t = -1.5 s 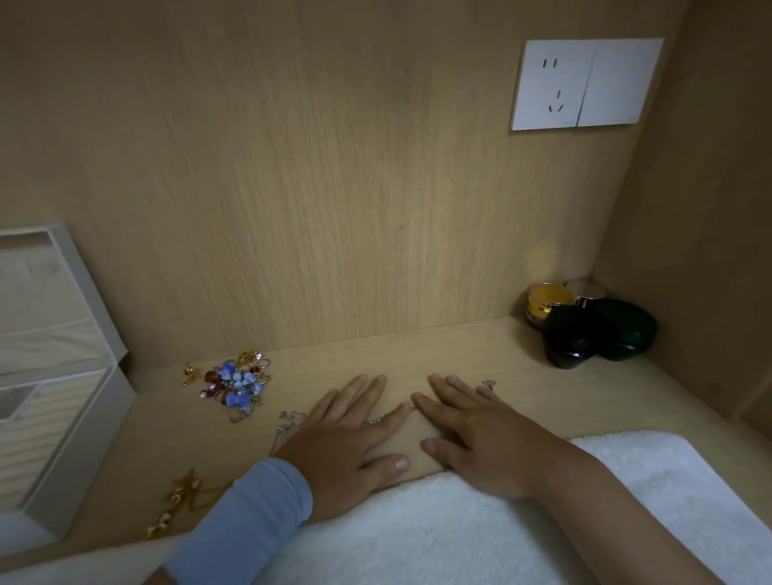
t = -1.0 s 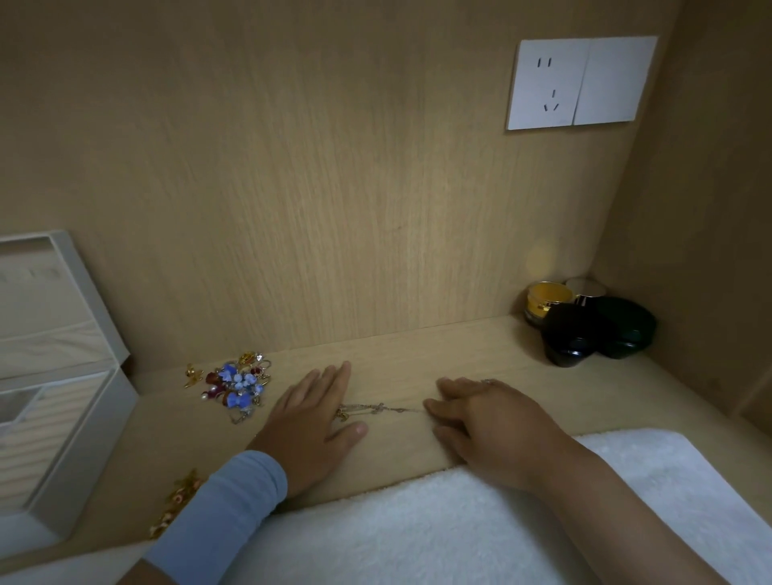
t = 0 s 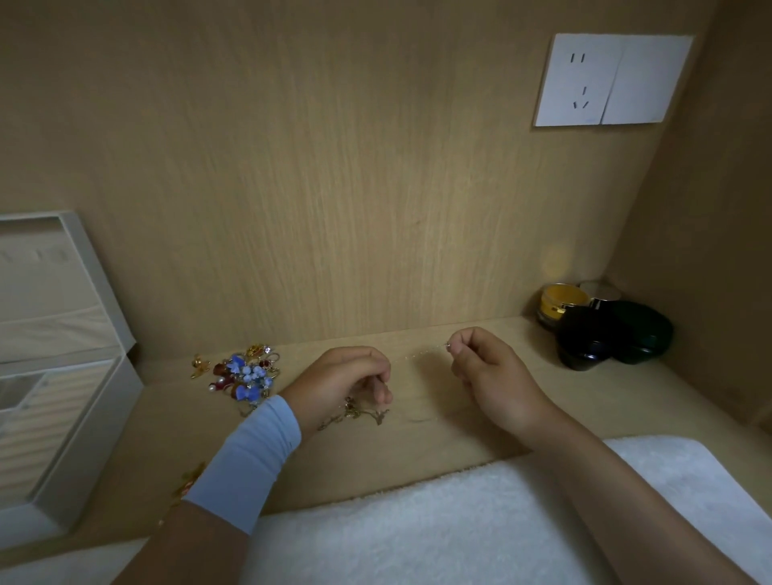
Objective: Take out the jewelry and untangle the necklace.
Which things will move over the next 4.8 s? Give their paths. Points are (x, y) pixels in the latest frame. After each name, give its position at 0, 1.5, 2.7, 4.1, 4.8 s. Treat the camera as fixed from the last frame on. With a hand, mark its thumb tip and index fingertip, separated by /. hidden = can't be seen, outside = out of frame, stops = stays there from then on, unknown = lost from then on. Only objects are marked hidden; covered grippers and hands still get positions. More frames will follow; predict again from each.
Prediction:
thin silver chain: (417, 355) (380, 340) (393, 349) (393, 340) (393, 340)
tangled silver and gold chains: (356, 411) (356, 411) (356, 411) (313, 426) (368, 423)
left hand: (390, 366)/(386, 383) (303, 313)/(311, 329) (351, 363)/(336, 329) (310, 391)/(327, 379) (361, 418)/(376, 407)
right hand: (451, 343)/(447, 357) (432, 314)/(432, 327) (442, 350)/(436, 330) (364, 408)/(349, 403) (421, 417)/(412, 418)

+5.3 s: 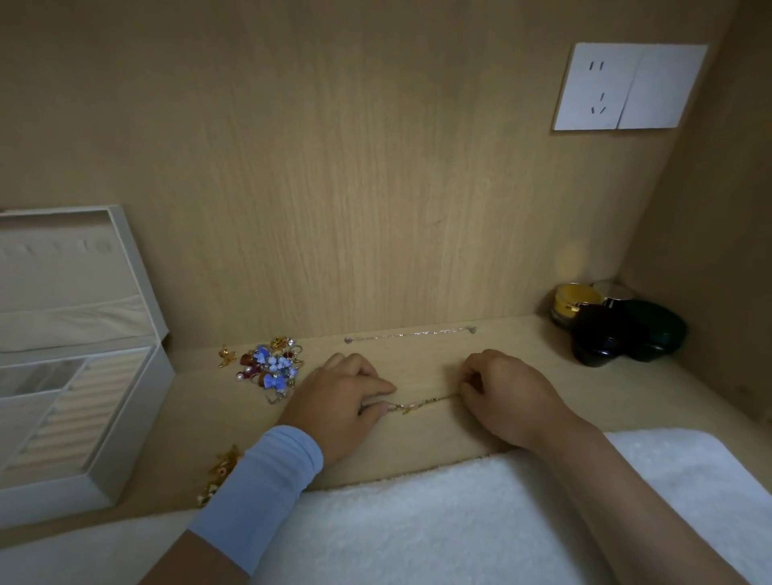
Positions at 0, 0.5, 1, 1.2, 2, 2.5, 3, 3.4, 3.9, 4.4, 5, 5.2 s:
tangled silver and gold chains: (407, 406) (412, 406) (399, 403) (410, 400) (430, 416) (419, 421) (387, 418) (377, 411) (405, 409) (350, 407) (316, 403) (327, 398)
left hand: (390, 399)/(397, 380) (394, 406)/(402, 392) (377, 412)/(371, 370) (387, 412)/(394, 378) (419, 433)/(412, 421) (382, 415)/(382, 429) (364, 431)/(351, 444) (351, 429)/(358, 416) (384, 406)/(394, 393) (334, 405)/(347, 383) (424, 395)/(426, 390) (421, 374)/(429, 378)
right hand: (465, 380)/(462, 385) (444, 385)/(440, 389) (433, 390)/(431, 393) (441, 386)/(439, 390) (430, 401)/(410, 394) (424, 408)/(409, 399) (435, 392)/(434, 395) (464, 379)/(469, 381) (418, 396)/(420, 403) (462, 384)/(465, 387) (432, 380)/(437, 385) (439, 357)/(437, 371)

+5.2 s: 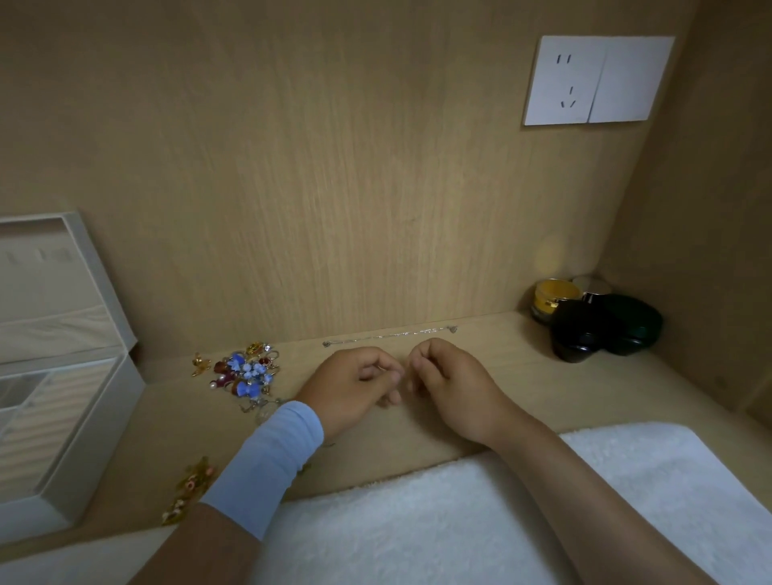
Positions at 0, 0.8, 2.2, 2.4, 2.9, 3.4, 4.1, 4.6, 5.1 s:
tangled silver and gold chains: (273, 410) (341, 427) (342, 412) (352, 406) (344, 439) stops
left hand: (397, 376)/(404, 380) (381, 390)/(392, 398) (345, 358)/(374, 358) (352, 389)/(368, 375) (335, 483)/(361, 439) (320, 421)/(335, 405) (370, 380)/(376, 383) (375, 376)/(376, 375) (358, 347)/(358, 349)
right hand: (415, 359)/(413, 373) (451, 327)/(440, 341) (451, 392)/(447, 396) (453, 387)/(444, 389) (409, 401)/(398, 398) (375, 413)/(383, 405) (391, 386)/(389, 389) (394, 400)/(388, 393) (380, 381)/(364, 377)

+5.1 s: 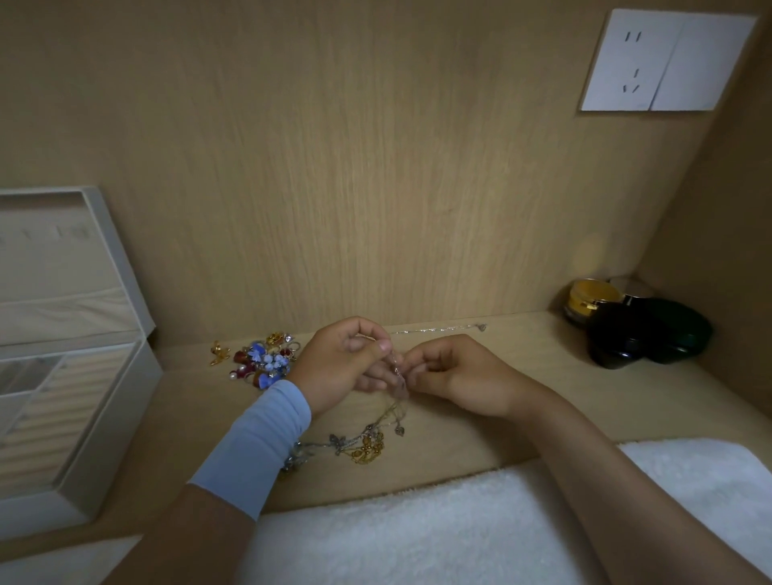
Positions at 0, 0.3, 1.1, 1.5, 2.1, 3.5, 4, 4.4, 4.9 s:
tangled silver and gold chains: (368, 441) (367, 440) (367, 441) (359, 440) (300, 460) (354, 442) (376, 388) (365, 455) (287, 432)
gold chain with colored charms: hidden hidden hidden hidden (263, 474) (224, 481) (216, 482) (221, 476) (269, 445)
left hand: (389, 344)/(389, 345) (385, 341)/(385, 343) (378, 348)/(376, 352) (335, 357)/(350, 355) (259, 483)/(268, 449) (224, 418)/(236, 419) (228, 390)/(238, 408) (230, 402)/(235, 411) (244, 439)/(246, 452)
right hand: (410, 380)/(395, 376) (417, 358)/(403, 358) (412, 364)/(415, 374) (396, 371)/(382, 366) (322, 424)/(312, 430) (337, 393)/(342, 402) (286, 436)/(274, 427) (315, 413)/(313, 417) (296, 426)/(297, 421)

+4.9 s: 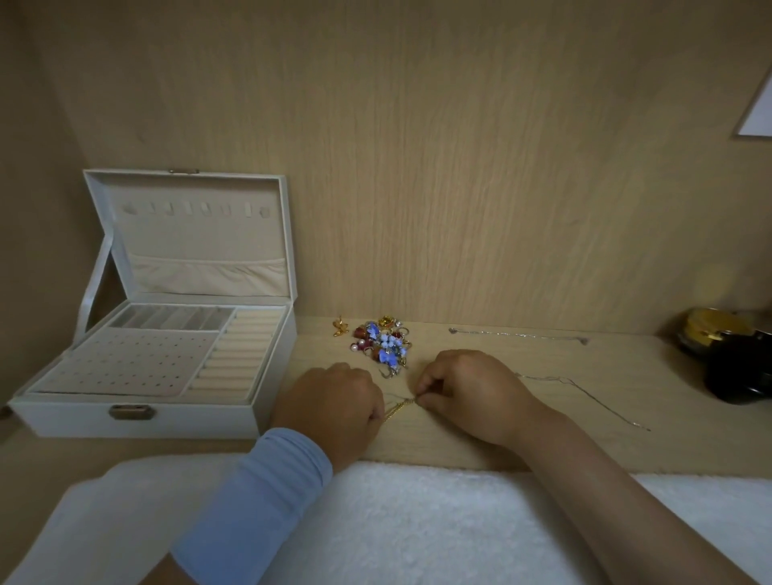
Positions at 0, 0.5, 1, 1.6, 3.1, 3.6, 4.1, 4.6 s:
tangled silver and gold chains: (413, 399) (479, 424) stops
gold chain with colored charms: (393, 409) (362, 412) (331, 422) (377, 375) (392, 365) (400, 342) (490, 316) (511, 346)
small silver chain piece: (388, 389) (388, 390) (387, 391) (390, 400) (416, 437) stops
left hand: (378, 398)/(374, 411) (371, 346)/(376, 362) (354, 352)/(351, 360) (371, 355)/(379, 380) (390, 342)/(410, 358) (385, 260)/(402, 250) (422, 285)/(427, 269) (457, 330)/(455, 335)
right hand: (416, 397)/(415, 393) (411, 397)/(380, 386) (412, 367)/(409, 381) (414, 361)/(408, 370) (393, 379)/(381, 375) (394, 352)/(384, 362) (555, 340)/(544, 346) (585, 345)/(572, 343)

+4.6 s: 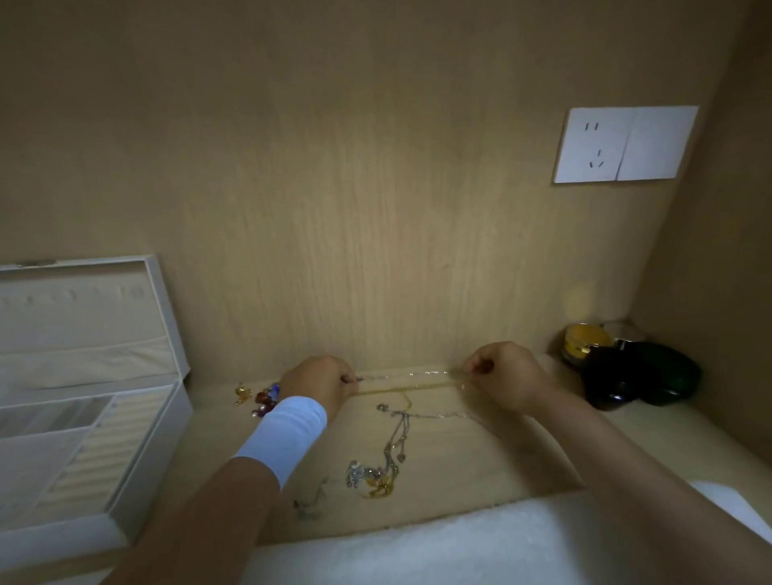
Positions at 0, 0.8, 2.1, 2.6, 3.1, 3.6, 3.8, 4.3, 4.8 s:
gold chain with colored charms: (408, 388) (423, 379) (432, 378) stops
left hand: (357, 380)/(357, 384) (387, 406)/(381, 377) (414, 421)/(429, 414) (386, 410)/(396, 398) (382, 370)/(385, 362) (374, 366)/(375, 361) (388, 375)/(388, 369) (359, 343)/(361, 341) (382, 418)/(384, 413)
right hand: (476, 376)/(463, 377) (459, 393)/(472, 364) (432, 424)/(426, 428) (426, 408)/(405, 411) (394, 404)/(383, 397) (399, 410)/(391, 404) (389, 406)/(378, 395) (399, 420)/(392, 419) (403, 420)/(400, 422)

